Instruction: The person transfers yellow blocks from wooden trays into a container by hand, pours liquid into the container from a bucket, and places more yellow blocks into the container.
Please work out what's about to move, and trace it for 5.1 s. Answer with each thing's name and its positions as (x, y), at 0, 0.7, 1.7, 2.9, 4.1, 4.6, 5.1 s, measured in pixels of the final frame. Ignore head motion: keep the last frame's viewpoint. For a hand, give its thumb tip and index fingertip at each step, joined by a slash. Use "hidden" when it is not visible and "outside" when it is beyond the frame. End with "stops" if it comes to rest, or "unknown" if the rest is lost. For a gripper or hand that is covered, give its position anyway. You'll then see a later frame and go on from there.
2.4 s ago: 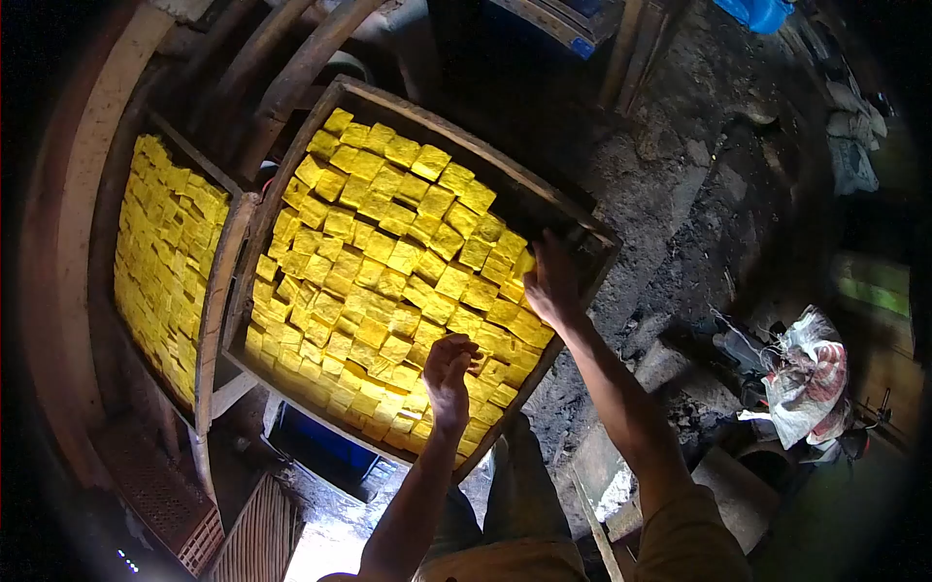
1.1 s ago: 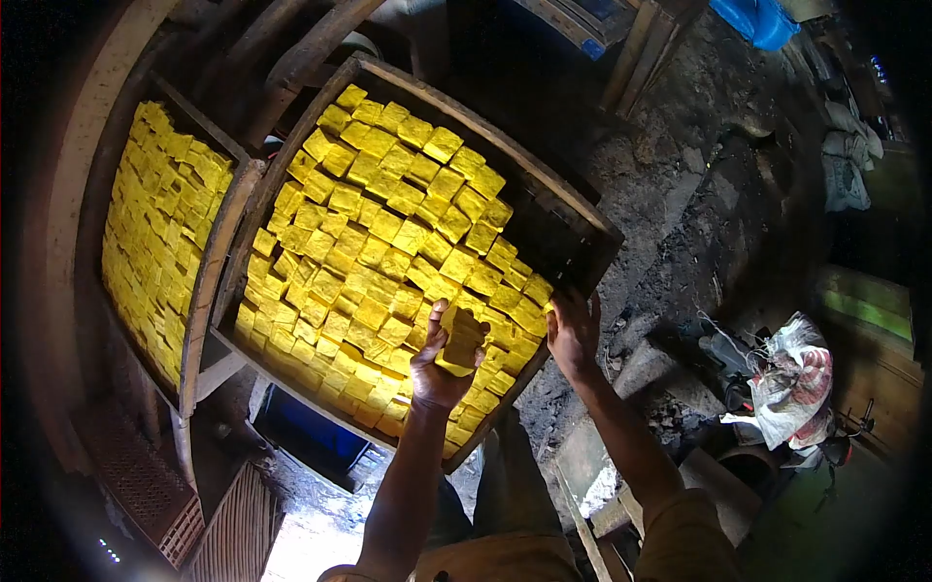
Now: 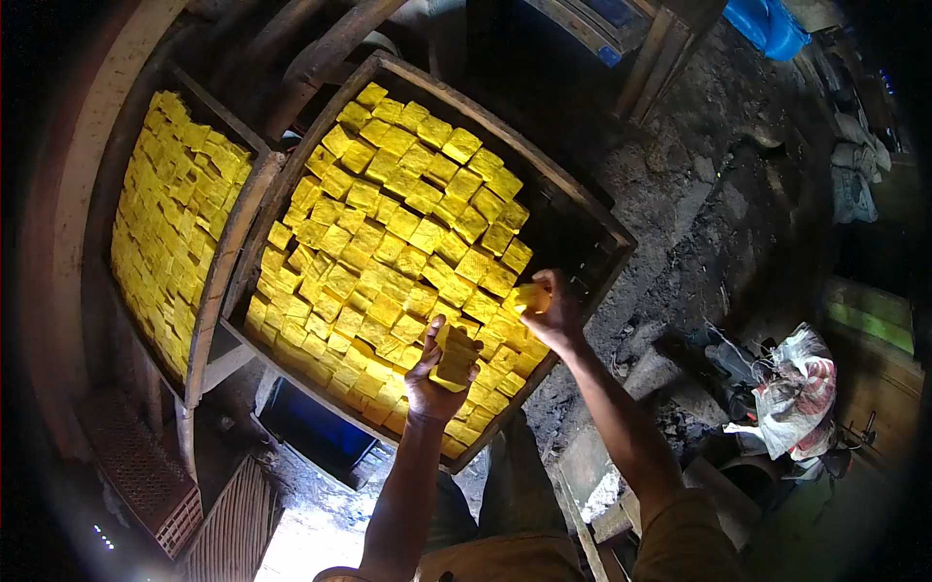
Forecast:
stack of yellow blocks: (454, 356) (449, 333) (462, 400) (451, 392) (432, 439) (426, 440) (421, 442)
small bunch of yellow blocks: hidden hidden hidden hidden (527, 358) (511, 356) (495, 341)
left hand: (434, 350)/(439, 317) (421, 328)/(447, 301) (411, 380)/(463, 365) (406, 367)/(460, 359) (422, 422)/(438, 422) (422, 431)/(427, 430) (428, 436)/(428, 432)
right hand: (529, 307)/(536, 278) (521, 301)/(520, 270) (543, 315)/(547, 303) (487, 295)/(494, 257) (533, 360)/(539, 348) (514, 361)/(516, 336) (497, 349)/(501, 318)

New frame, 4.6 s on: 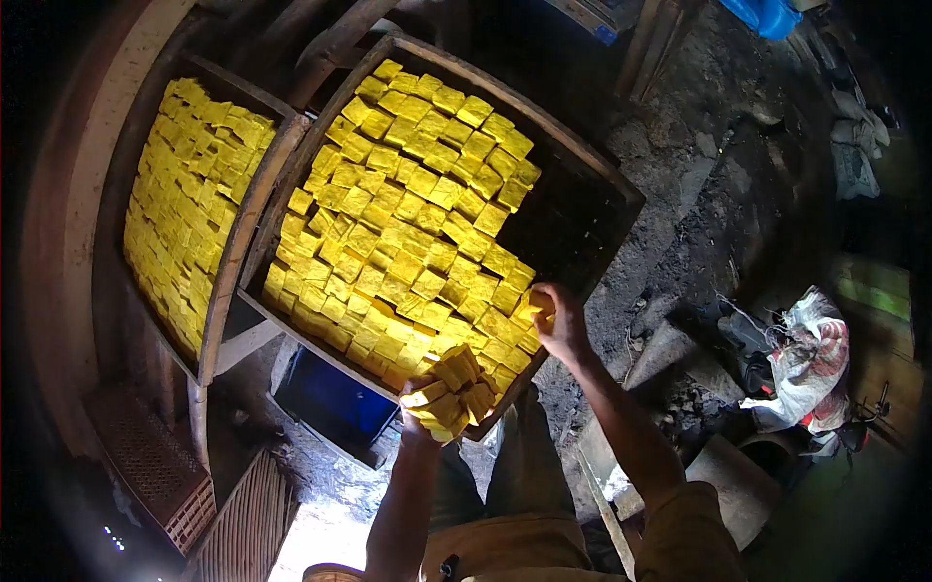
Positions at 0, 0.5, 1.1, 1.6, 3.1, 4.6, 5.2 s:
stack of yellow blocks: (450, 394) (445, 395) (423, 449) (340, 494) (334, 452) (341, 451) (340, 437)
small bunch of yellow blocks: (532, 307) (515, 291) (482, 291) (333, 444) hidden hidden hidden
left hand: (446, 384)/(450, 384) (452, 388)/(452, 383) (390, 439)/(425, 419) (324, 488)/(342, 467) (333, 433)/(336, 422) (329, 450)/(347, 431) (324, 436)/(340, 417)
right hand: (535, 312)/(536, 285) (517, 301)/(520, 268) (494, 283)/(482, 263) (336, 442)/(328, 422) (343, 466)/(311, 448) (376, 347)/(362, 337) (337, 414)/(340, 401)

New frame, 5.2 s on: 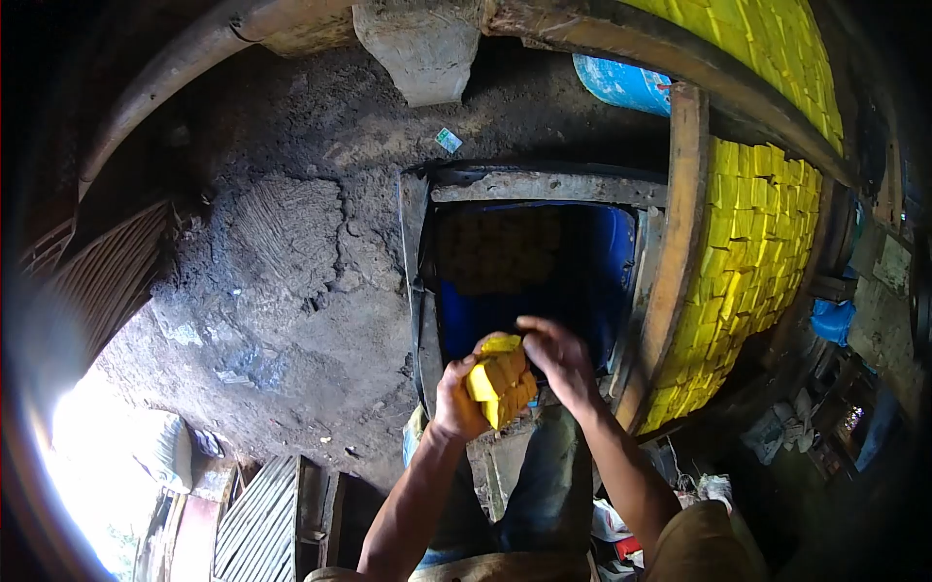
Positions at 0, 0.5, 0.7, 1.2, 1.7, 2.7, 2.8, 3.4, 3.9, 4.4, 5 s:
stack of yellow blocks: (501, 380) (509, 374) (509, 374) (497, 393) (484, 394) (499, 386) (502, 392) (507, 320) hidden hidden hidden
left hand: (464, 356)/(508, 342) (476, 373)/(518, 312) (478, 382)/(517, 312) (476, 384)/(503, 323) (463, 397)/(508, 341) (485, 368)/(506, 329) (489, 383)/(508, 326) (465, 366)/(467, 321) (483, 436)/(476, 364) (546, 438)/(545, 393) (704, 444)/(706, 419)
right hand: (523, 339)/(523, 316) (511, 388)/(532, 325) (516, 381)/(532, 323) (524, 276)/(530, 245) (534, 234)/(530, 216) (588, 356)/(602, 329) (575, 362)/(586, 337) (500, 356)/(495, 311) (440, 281)/(432, 260) (663, 410)/(682, 392) (714, 405)/(725, 402)

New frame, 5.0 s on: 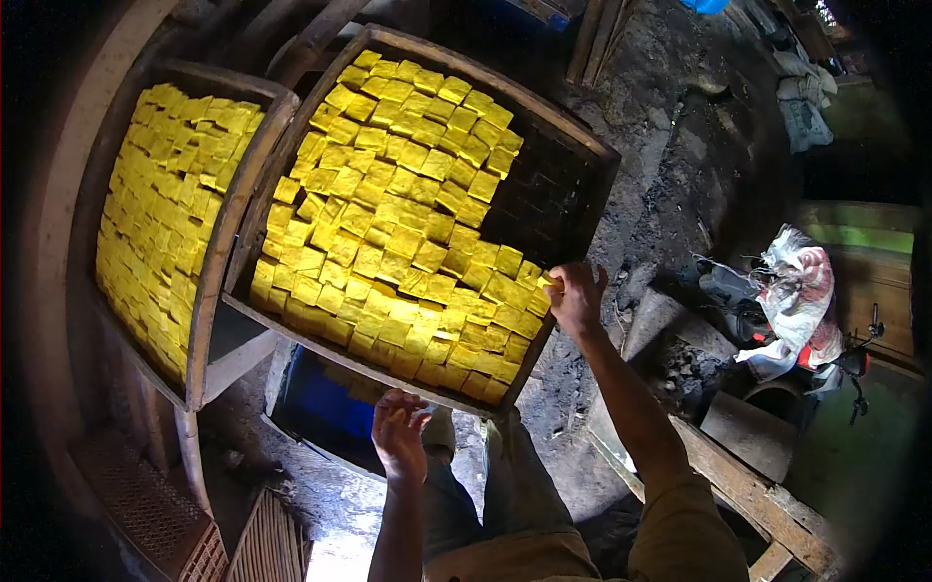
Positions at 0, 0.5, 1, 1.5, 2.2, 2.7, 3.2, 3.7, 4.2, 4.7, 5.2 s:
stack of yellow blocks: (549, 281) (526, 289) (497, 277) (475, 268) (462, 351) (442, 377) (429, 385) (409, 369) (445, 368) (434, 396) (428, 408)
left hand: (398, 413)/(396, 391) (438, 379)/(436, 358) (442, 364)/(439, 342) (437, 348)/(438, 327) (438, 346)/(441, 312) (414, 377)/(426, 339) (401, 386)/(410, 354) (381, 368)/(402, 339) (404, 367)/(433, 336) (390, 390)/(417, 360) (384, 404)/(408, 373)
right hand: (551, 287)/(556, 272) (526, 294)/(529, 270) (509, 278)/(508, 248) (481, 270)/(483, 238) (542, 319)/(541, 300) (517, 317)/(520, 293) (490, 314)/(498, 281) (460, 297)/(465, 266) (464, 388)/(462, 342) (517, 337)/(519, 321) (499, 337)/(495, 313)

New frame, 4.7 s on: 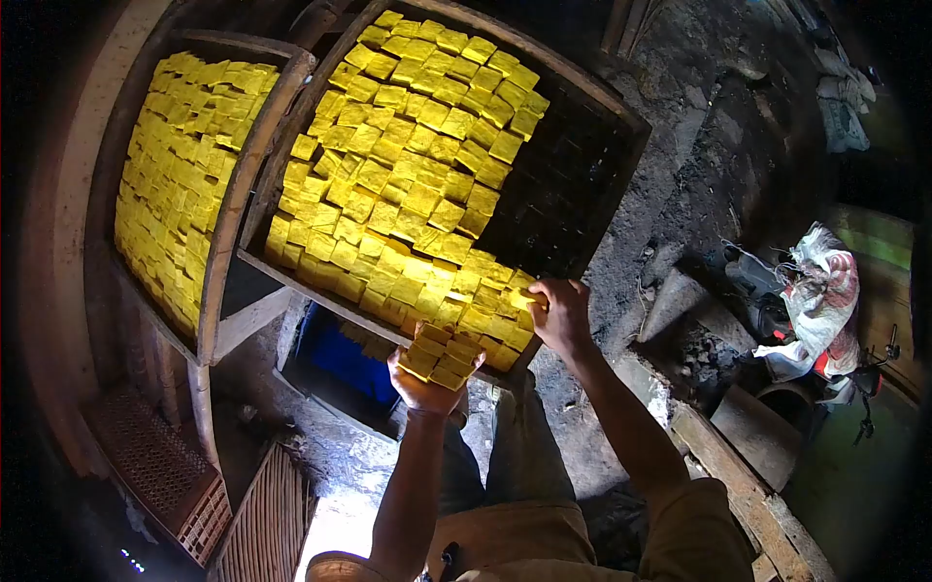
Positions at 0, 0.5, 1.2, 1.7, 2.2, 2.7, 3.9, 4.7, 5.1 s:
stack of yellow blocks: (440, 358) (432, 370) (429, 373) (443, 351) (448, 388) (420, 397) (391, 414) (347, 453) (343, 435)
small bunch of yellow blocks: hidden hidden hidden hidden (523, 320) (515, 325) (477, 310) (354, 365) hidden
left hand: (396, 349)/(425, 320) (388, 363)/(415, 333) (381, 364)/(413, 336) (398, 323)/(438, 312) (421, 357)/(455, 348) (389, 373)/(426, 351) (360, 396)/(394, 366) (327, 447)/(341, 422) (332, 437)/(344, 405)
right hand: (532, 304)/(534, 287) (512, 302)/(510, 277) (485, 279)/(477, 248) (472, 302)/(463, 273) (513, 328)/(514, 300) (519, 324)/(514, 311) (473, 322)/(476, 286) (357, 381)/(348, 349) (350, 354)/(346, 349)

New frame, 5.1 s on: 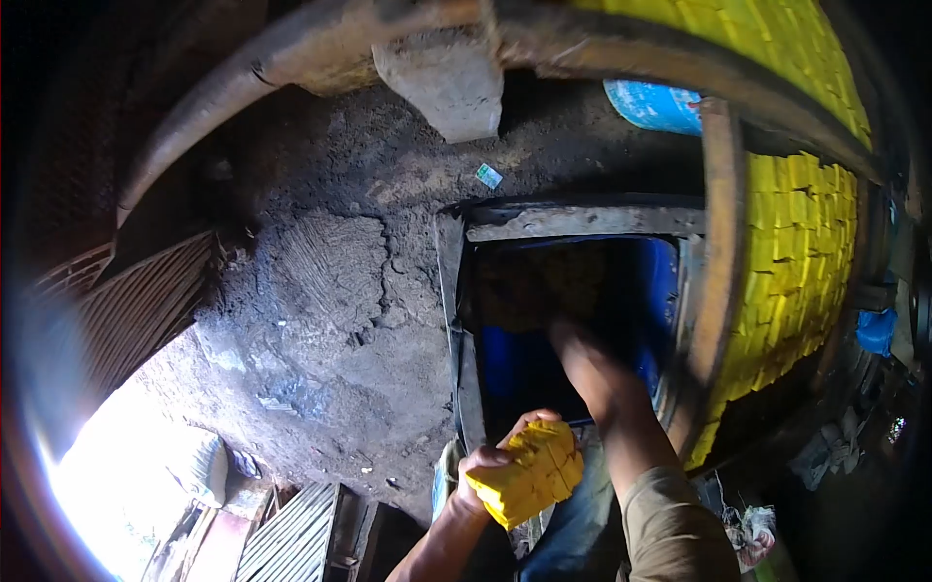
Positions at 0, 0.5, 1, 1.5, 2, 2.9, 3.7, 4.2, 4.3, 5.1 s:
stack of yellow blocks: (527, 471) (536, 459) (530, 457) (501, 462) (554, 405) (553, 395) hidden hidden hidden hidden
left hand: (496, 460)/(554, 419) (506, 399)/(552, 396) (489, 416)/(540, 411) (456, 445)/(512, 419) (519, 351)/(548, 340) (526, 362)/(548, 331) (498, 453)/(502, 420) (537, 454)/(545, 429) (593, 456)/(600, 434) (723, 488)/(723, 469)
right hand: (488, 286)/(484, 272) (542, 480)/(531, 419) (530, 290)/(554, 254) (510, 255)/(527, 234) (560, 352)/(569, 324) (555, 394)/(571, 341) (522, 322)/(527, 304) (693, 451)/(708, 433) (718, 466)/(736, 451) (703, 463)/(729, 449)

